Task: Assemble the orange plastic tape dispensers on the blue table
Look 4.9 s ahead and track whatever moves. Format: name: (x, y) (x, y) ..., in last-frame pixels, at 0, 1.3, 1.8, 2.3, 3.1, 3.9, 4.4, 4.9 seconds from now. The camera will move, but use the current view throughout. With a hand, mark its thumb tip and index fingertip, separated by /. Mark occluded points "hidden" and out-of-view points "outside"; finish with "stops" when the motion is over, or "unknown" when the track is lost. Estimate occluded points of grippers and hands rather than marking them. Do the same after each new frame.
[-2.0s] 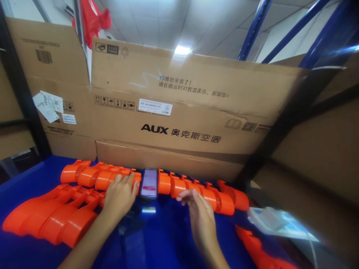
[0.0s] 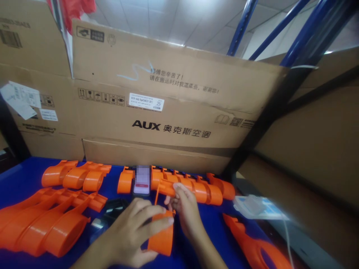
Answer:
orange tape dispenser: (162, 224) (124, 198) (136, 217) (143, 231) (141, 234) (147, 233) stops
small metal blade: (142, 207) (142, 207) (155, 195) (169, 182) (168, 190) (163, 187) (161, 187) (155, 188)
left hand: (153, 243)/(169, 217) (123, 176)/(128, 181) (136, 183)/(139, 196) (145, 192)/(145, 189) (145, 190)/(147, 190) (147, 190)/(149, 190) (149, 192)/(151, 193) (151, 194)/(152, 203)
right hand: (172, 183)/(172, 191) (158, 213)/(149, 207) (157, 208)/(156, 213) (170, 186)/(169, 187) (167, 189)/(164, 189) (172, 185)/(172, 186) (170, 188)/(168, 189) (164, 191)/(162, 192)

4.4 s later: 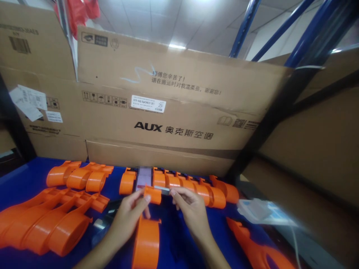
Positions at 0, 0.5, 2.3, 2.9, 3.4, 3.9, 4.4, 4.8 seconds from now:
small metal blade: (163, 189) (157, 190) (151, 186) hidden hidden hidden hidden hidden
small black plastic piece: hidden hidden hidden (156, 193) (155, 194) (144, 191) stops
left hand: (151, 194)/(153, 195) (153, 196)/(154, 205) (147, 191)/(149, 198) (154, 198)/(155, 191) (156, 199)/(156, 197) (149, 197)/(148, 197) (148, 197)/(144, 200) (148, 194)/(148, 192)
right hand: (172, 190)/(170, 192) (166, 194)/(164, 195) (154, 206)/(150, 201) (163, 202)/(157, 191) (164, 203)/(156, 194) (167, 198)/(159, 191) (149, 224)/(149, 218) (156, 209)/(154, 204)

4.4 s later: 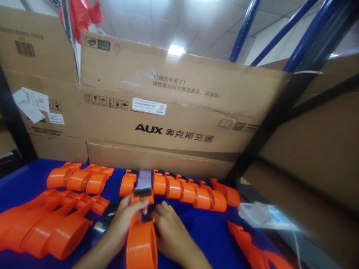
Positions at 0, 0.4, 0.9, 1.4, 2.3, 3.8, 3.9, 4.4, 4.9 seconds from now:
orange tape dispenser: (142, 239) (144, 240) (145, 241) (145, 243) (147, 241) (143, 245) (143, 244) (140, 249) (140, 248)
small black plastic piece: (142, 192) (143, 193) (146, 196) (148, 197) (146, 196) (150, 201) (149, 201) hidden hidden
blue plastic guard: hidden hidden (171, 195) (168, 192) (161, 196) (157, 213) (157, 213) (164, 216) (157, 211)
left hand: (148, 199)/(144, 202) (148, 196)/(149, 195) (152, 200)/(151, 199) (153, 202)/(154, 197) (153, 200)/(153, 197) (152, 208)/(151, 194) (153, 208)/(151, 194) (157, 216)/(158, 191) (158, 206)/(160, 195)
right hand: (149, 227)/(149, 221) (156, 211)/(155, 207) (166, 194)/(166, 202) (166, 196)/(168, 189) (164, 196)/(158, 197) (158, 215)/(162, 222) (159, 217)/(164, 223) (168, 207)/(157, 192) (160, 205)/(163, 204)

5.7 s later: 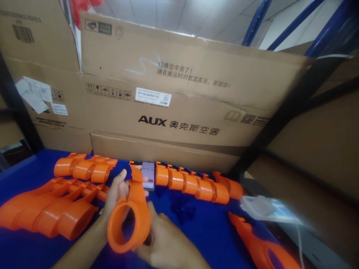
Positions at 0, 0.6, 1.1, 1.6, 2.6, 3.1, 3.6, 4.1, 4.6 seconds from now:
orange tape dispenser: (130, 217) (133, 218) (138, 225) (158, 231) (167, 205) (167, 205) (163, 202) (158, 184) (158, 183)
blue plastic guard: (128, 173) (131, 174) (142, 181) (150, 190) (168, 189) (168, 189) (170, 192) (163, 195) (163, 195)
left hand: (128, 168)/(140, 167) (131, 168)/(144, 171) (143, 176)/(154, 178) (154, 189)/(158, 186) (153, 192)/(147, 175) (153, 192)/(147, 177) (148, 197)/(144, 172) (152, 191)/(145, 177) (151, 191)/(144, 178)
right hand: (137, 240)/(142, 211) (155, 214)/(157, 203) (163, 196)/(162, 195) (173, 185)/(167, 186) (173, 194)/(171, 182) (172, 194)/(170, 183) (168, 203)/(170, 181) (163, 204)/(167, 184) (162, 207)/(165, 184)

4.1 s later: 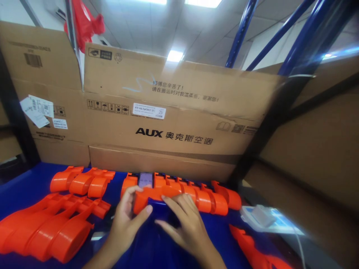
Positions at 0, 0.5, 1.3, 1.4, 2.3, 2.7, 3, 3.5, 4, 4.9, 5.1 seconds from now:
orange tape dispenser: (155, 196) (155, 196) (168, 201) (169, 206) (110, 171) (111, 180) (114, 183) (113, 188) stops
orange tape dispenser: (72, 235) (72, 235) (72, 235) (72, 235) (72, 235) (72, 235) (72, 235) (72, 235) (104, 233) (163, 229) (158, 231)
small black plastic piece: hidden hidden (161, 179) (174, 173) hidden hidden hidden hidden hidden hidden hidden
blue plastic guard: (160, 208) (160, 208) (176, 194) (182, 188) (130, 157) hidden hidden hidden hidden hidden hidden
left hand: (149, 204)/(142, 189) (148, 204)/(141, 191) (154, 219)/(151, 187) (159, 229)/(155, 193) (110, 171)/(109, 160) (120, 173)/(112, 168) (123, 178)/(117, 175) (91, 242)/(104, 215) unknown
right hand: (161, 218)/(164, 196) (160, 221)/(162, 196) (178, 206)/(179, 185) (185, 200)/(177, 186) (190, 192)/(174, 190) (189, 190)/(173, 191) (187, 190)/(172, 194) (195, 188)/(179, 192) (195, 188)/(181, 194) (177, 191)/(170, 187) (175, 191)/(168, 187)

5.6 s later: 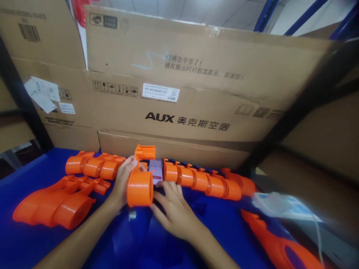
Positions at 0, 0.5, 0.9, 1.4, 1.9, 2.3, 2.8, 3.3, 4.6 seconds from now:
orange tape dispenser: (140, 185) (137, 178) (134, 174) (136, 175) (138, 179) (143, 188) (151, 202) (160, 214) (156, 210)
small metal blade: hidden (132, 196) (132, 196) hidden hidden hidden (167, 175) (182, 170) (169, 170)
right hand: (154, 202)/(150, 194) (143, 197)/(143, 197) (137, 198)/(142, 190) (147, 200)/(149, 199) (138, 201)/(134, 193) (137, 200)/(130, 191) (168, 177)/(170, 180) (188, 172)/(185, 167) (180, 175)/(177, 170)

